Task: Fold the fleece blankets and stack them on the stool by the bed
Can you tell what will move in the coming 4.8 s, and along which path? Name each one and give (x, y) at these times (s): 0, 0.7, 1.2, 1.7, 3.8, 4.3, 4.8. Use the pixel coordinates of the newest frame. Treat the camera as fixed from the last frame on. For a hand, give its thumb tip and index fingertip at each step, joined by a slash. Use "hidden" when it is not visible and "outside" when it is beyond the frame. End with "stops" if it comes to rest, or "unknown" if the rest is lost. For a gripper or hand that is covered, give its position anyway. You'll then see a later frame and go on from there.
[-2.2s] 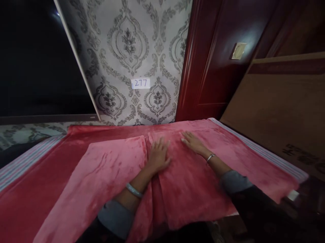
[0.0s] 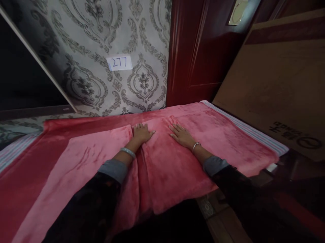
pink folded fleece blanket: (141, 165) (141, 165) (141, 165) (141, 165) (134, 171) (155, 164) (176, 156)
left hand: (156, 132)/(147, 125) (168, 164)/(164, 146) (160, 182)/(162, 164) (124, 221)/(134, 191) (35, 210)/(36, 213) unknown
right hand: (170, 134)/(169, 127) (182, 144)/(179, 134) (190, 160)/(187, 147) (172, 177)/(167, 162) (118, 150)/(126, 136) unknown

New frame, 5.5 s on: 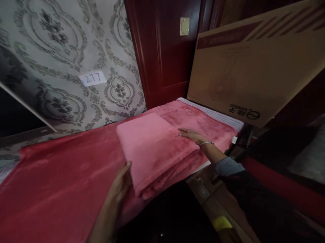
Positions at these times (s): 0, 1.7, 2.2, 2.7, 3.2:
pink folded fleece blanket: (157, 150) (156, 146) stops
left hand: (134, 162)/(136, 156) (157, 184)/(160, 174) (143, 185)/(150, 186) (143, 192)/(149, 192) (144, 193)/(147, 174)

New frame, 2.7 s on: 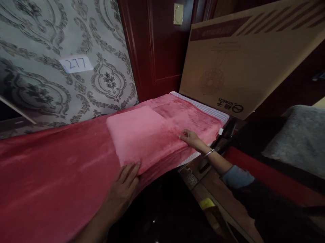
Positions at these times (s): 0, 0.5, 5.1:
pink folded fleece blanket: (146, 138) (146, 138) (115, 136)
left hand: (135, 182)/(140, 182) (136, 183)/(138, 164) (64, 170)/(58, 164)

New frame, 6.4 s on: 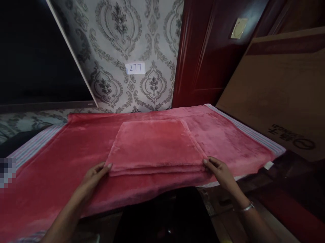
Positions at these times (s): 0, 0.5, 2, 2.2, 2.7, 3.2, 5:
left hand: (113, 165)/(113, 167) (144, 138)/(140, 127) (162, 170)/(169, 156) (162, 170)/(169, 157) (162, 173)/(169, 159) (144, 124)/(143, 123) (122, 125)/(123, 126)
right hand: (204, 160)/(205, 164) (165, 130)/(167, 120) (165, 129)/(167, 123) (174, 127)/(178, 123) (167, 121)/(169, 123) (168, 125)/(171, 127) unknown

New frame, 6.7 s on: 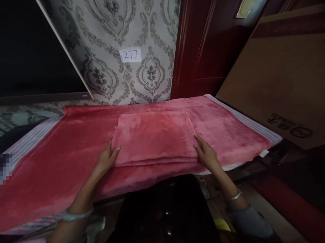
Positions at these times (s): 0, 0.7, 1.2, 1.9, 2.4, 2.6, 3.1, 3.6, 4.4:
left hand: (118, 147)/(114, 141) (152, 139)/(148, 125) (156, 148)/(152, 135) (127, 161)/(125, 149) (152, 122)/(153, 114) (154, 125)/(156, 119) (156, 127)/(157, 120) (147, 121)/(150, 116) (143, 128)/(145, 121)
right hand: (195, 145)/(193, 137) (163, 134)/(163, 121) (158, 145)/(159, 133) (174, 160)/(172, 148) (162, 126)/(162, 116) (160, 132)/(160, 124) (163, 149)/(158, 139) (149, 137)/(144, 130) (146, 173)/(139, 159)

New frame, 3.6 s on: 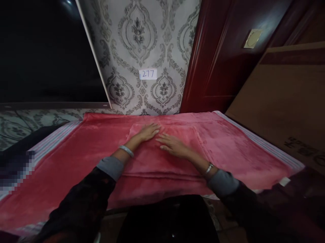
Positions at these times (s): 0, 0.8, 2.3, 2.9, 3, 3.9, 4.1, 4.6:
left hand: (158, 132)/(161, 128) (153, 138)/(156, 132) (171, 138)/(173, 132) (189, 135)/(192, 130) (190, 138)/(192, 132) (172, 134)/(175, 128) (165, 137)/(168, 132) (164, 139)/(167, 133)
right hand: (160, 148)/(155, 141) (155, 186)/(148, 170) (167, 165)/(163, 152) (183, 158)/(179, 147) (184, 161)/(180, 149) (183, 161)/(177, 149) (167, 156)/(164, 145) (172, 185)/(165, 168)

